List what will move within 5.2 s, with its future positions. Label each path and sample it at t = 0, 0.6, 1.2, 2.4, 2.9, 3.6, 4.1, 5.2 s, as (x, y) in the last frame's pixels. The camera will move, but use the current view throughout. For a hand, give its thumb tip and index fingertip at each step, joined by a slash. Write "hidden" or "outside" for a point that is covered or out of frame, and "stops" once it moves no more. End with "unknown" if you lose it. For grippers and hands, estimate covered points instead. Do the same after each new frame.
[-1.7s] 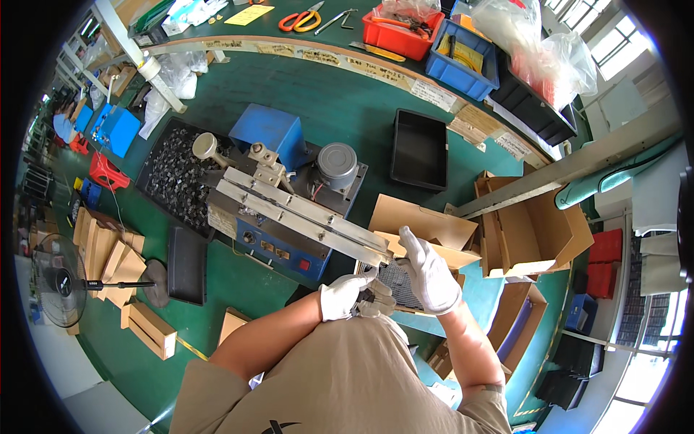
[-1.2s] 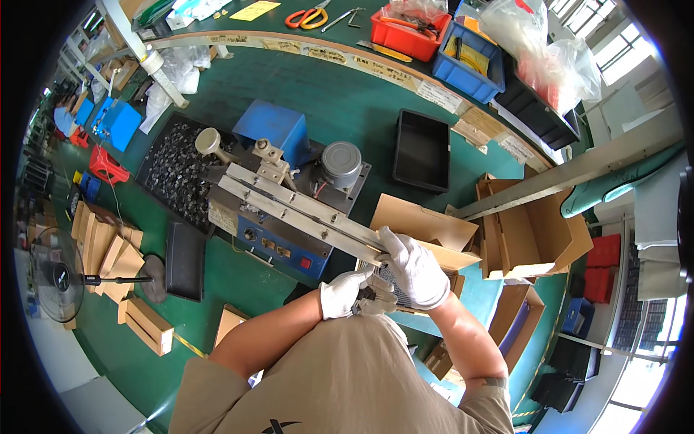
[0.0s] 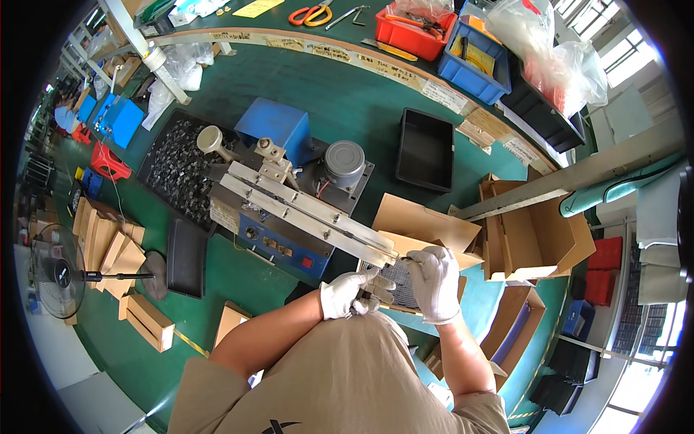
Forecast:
small bunch of black electronic components: (363, 296) (365, 298) (360, 301) (360, 309) (362, 308) (364, 312) (362, 312) (358, 311)
left hand: (374, 266)/(391, 287) (370, 264)/(390, 283) (377, 261)/(391, 283) (369, 266)/(392, 278) (370, 266)/(393, 275) (381, 283)/(398, 281) (376, 268)/(397, 283) (371, 267)/(388, 286)
right hand: (410, 264)/(413, 258) (375, 305)/(378, 286) (407, 263)/(406, 257) (367, 309)/(367, 295) (370, 310)/(368, 295) (373, 312)/(370, 303) (386, 298)/(386, 293) (404, 270)/(394, 257)

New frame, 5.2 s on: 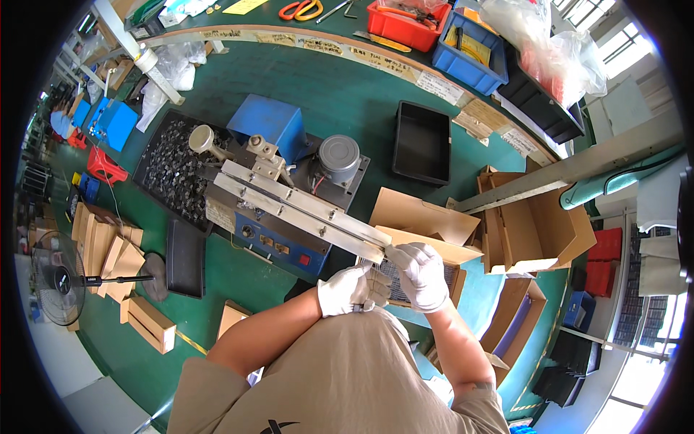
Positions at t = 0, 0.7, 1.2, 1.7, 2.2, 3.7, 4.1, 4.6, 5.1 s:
left hand: (370, 262)/(388, 282) (359, 254)/(380, 269) (361, 255)/(381, 272) (399, 281)/(403, 295) (431, 336)/(421, 331) (368, 272)/(366, 249) (364, 259)/(364, 247) (364, 265)/(367, 254) (363, 266)/(366, 256)
right hand: (403, 266)/(392, 253) (410, 271)/(404, 254) (402, 261)/(395, 247) (429, 248)/(447, 228) (434, 260)/(452, 237) (384, 328)/(382, 328) stops

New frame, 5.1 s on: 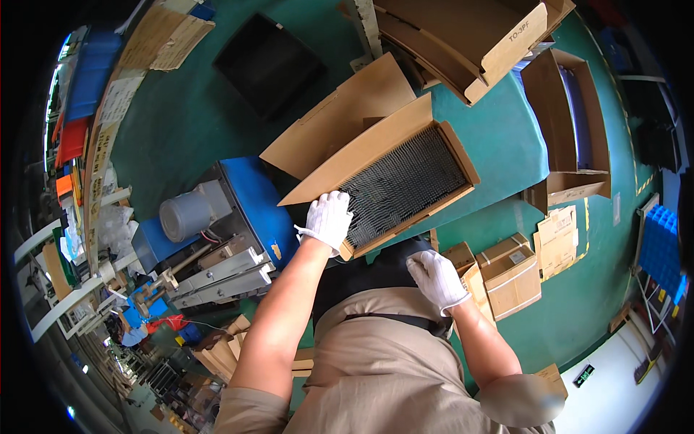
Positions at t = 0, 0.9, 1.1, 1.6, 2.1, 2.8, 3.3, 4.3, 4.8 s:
handful of black electronic components: hidden hidden (349, 210) (333, 212) (358, 235) (359, 270) (359, 265) (354, 258) (337, 198)
left hand: (350, 213)/(343, 202) (350, 215)/(344, 201) (348, 216)/(345, 203) (348, 212)/(340, 213) (356, 210)/(369, 200) (349, 246)/(356, 251) (347, 246)/(356, 247) (344, 240)/(354, 238) (340, 192)/(357, 193)
right hand: (410, 264)/(413, 261) (411, 260)/(413, 256) (412, 260)/(414, 255) (376, 217)/(378, 206) (349, 247)/(349, 202) (351, 223)/(342, 204) (344, 220)/(344, 210) (358, 210)/(351, 200) (360, 219)/(356, 194)

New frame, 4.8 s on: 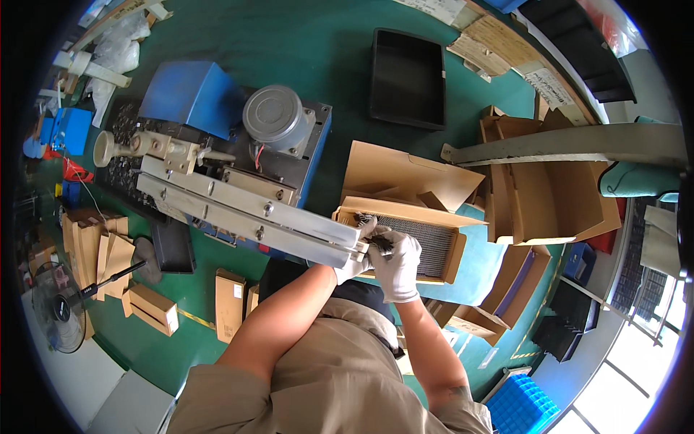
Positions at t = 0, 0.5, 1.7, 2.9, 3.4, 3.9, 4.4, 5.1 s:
handful of black electronic components: (363, 221) (372, 245) (346, 278) (345, 273) (347, 277) (346, 273) (341, 276) (347, 274)
left hand: (371, 220)/(381, 231) (370, 226)/(377, 233) (346, 251)/(359, 266) (349, 256)/(365, 259) (344, 250)/(360, 266) (344, 248)/(360, 257) (355, 302)/(363, 258) (346, 248)/(360, 265)
right hand: (370, 251)/(388, 233) (379, 266)/(392, 237) (388, 253)/(390, 244) (351, 296)/(363, 276) (381, 279)/(381, 273) (370, 249)/(368, 239) (344, 303)/(341, 278) (406, 249)/(401, 239)

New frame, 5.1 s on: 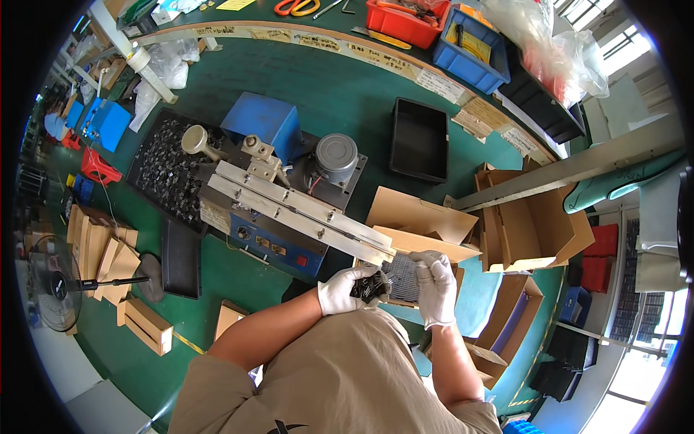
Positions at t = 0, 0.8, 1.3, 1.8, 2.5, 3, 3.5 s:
black component with metal leads: hidden hidden hidden hidden hidden (409, 275) (414, 261)
right hand: (420, 262)/(416, 254) (413, 263)/(411, 253) (404, 262)/(395, 248) (384, 285)/(385, 272) (398, 282)/(395, 275) (418, 273)/(415, 271) (415, 266)/(411, 258)

